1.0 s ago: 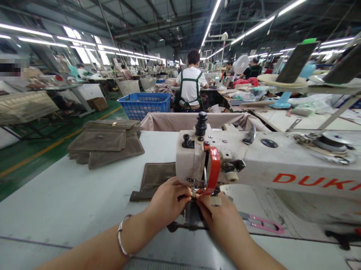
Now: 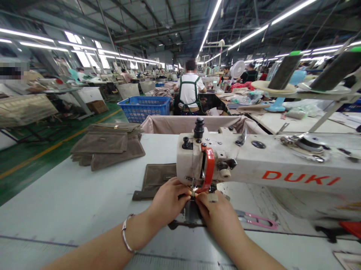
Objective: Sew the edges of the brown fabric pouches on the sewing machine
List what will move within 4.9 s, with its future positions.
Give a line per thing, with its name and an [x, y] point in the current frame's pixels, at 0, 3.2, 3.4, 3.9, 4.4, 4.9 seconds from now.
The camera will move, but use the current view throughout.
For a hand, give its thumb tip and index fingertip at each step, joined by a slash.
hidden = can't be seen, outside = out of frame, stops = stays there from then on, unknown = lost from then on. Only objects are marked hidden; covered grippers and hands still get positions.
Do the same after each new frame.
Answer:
brown fabric pouch: [102, 143] [92, 129] [114, 211] [133, 236] outside outside
left hand: [188, 196]/[193, 197] [100, 142]/[104, 144] [134, 197]/[139, 188] unknown

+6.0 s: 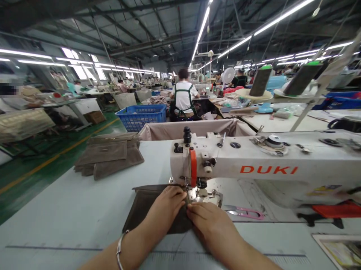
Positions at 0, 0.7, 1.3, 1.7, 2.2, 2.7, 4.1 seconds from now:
brown fabric pouch: [158, 208] [160, 206] [160, 203] [160, 202] [161, 201] [160, 200] [162, 191]
left hand: [183, 200]/[189, 196] [183, 202]/[191, 196] [183, 201]/[190, 196] [183, 202]/[190, 198] [180, 220]/[191, 213] [182, 218]/[194, 213] [186, 214]/[192, 215]
right hand: [193, 220]/[185, 213] [195, 218]/[186, 212] [193, 218]/[185, 214] [194, 219]/[184, 213] [208, 201]/[209, 201] [195, 232]/[188, 232] [199, 226]/[191, 225]

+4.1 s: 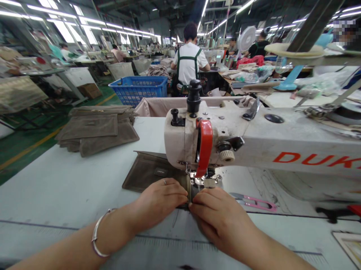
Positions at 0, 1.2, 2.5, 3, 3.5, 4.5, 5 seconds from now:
brown fabric pouch: [156, 174] [158, 156] [165, 213] [164, 217] [163, 218] [164, 222] [165, 204]
left hand: [184, 201]/[191, 202] [183, 176]/[186, 180] [154, 201]/[144, 192] [144, 204]/[156, 209] outside outside unknown
right hand: [199, 215]/[189, 213] [199, 198]/[189, 185] [200, 201]/[191, 201] [191, 201]/[195, 183] outside outside unknown

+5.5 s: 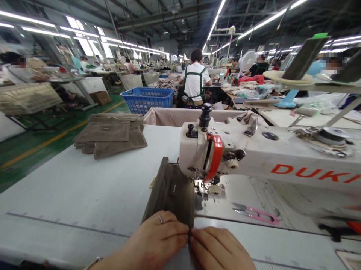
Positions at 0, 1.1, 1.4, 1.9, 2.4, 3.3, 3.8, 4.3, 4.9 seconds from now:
brown fabric pouch: [172, 195] [172, 161] [173, 160] [162, 208] [161, 206] [164, 171] [163, 178] [162, 176] [163, 172]
left hand: [184, 242]/[194, 247] [187, 183]/[192, 188] [187, 180]/[192, 186] [192, 229]/[195, 212] [186, 235]/[198, 221] [186, 195]/[191, 189] [190, 195]/[193, 195] [192, 193]/[195, 194] [192, 187]/[193, 189]
right hand: [200, 245]/[190, 240] [200, 199]/[193, 190] [200, 199]/[193, 191] [206, 205]/[193, 197] [206, 212]/[193, 208] [209, 197]/[204, 195] [204, 199]/[199, 198] [200, 198]/[194, 197] [202, 191]/[195, 190]

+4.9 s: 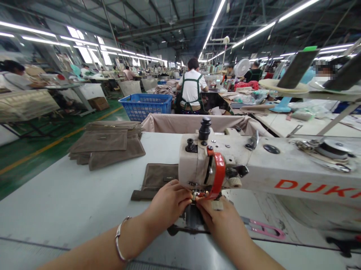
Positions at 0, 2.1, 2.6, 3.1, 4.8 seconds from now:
brown fabric pouch: [101, 140] [101, 140] [110, 136] [135, 230] outside
left hand: [192, 199]/[193, 201] [53, 199]/[60, 200] [111, 139]/[107, 137] [138, 213]/[145, 196] [165, 237]/[166, 236]

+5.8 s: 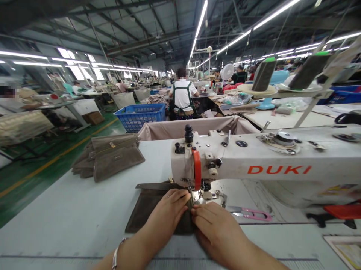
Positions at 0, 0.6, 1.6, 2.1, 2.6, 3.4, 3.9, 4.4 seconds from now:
brown fabric pouch: [160, 208] [161, 204] [160, 204] [162, 205] [162, 195] [164, 188] stops
left hand: [185, 206]/[194, 197] [185, 205]/[193, 197] [185, 221]/[194, 216] [185, 222]/[197, 214] [187, 212]/[197, 206] [186, 209]/[191, 210] [184, 208]/[193, 205] [186, 203]/[191, 205]
right hand: [198, 225]/[189, 223] [198, 227]/[189, 223] [213, 208]/[210, 208] [203, 240]/[192, 243] [199, 235]/[190, 236] [205, 225]/[193, 218] [217, 209]/[211, 210] [197, 210]/[195, 210]

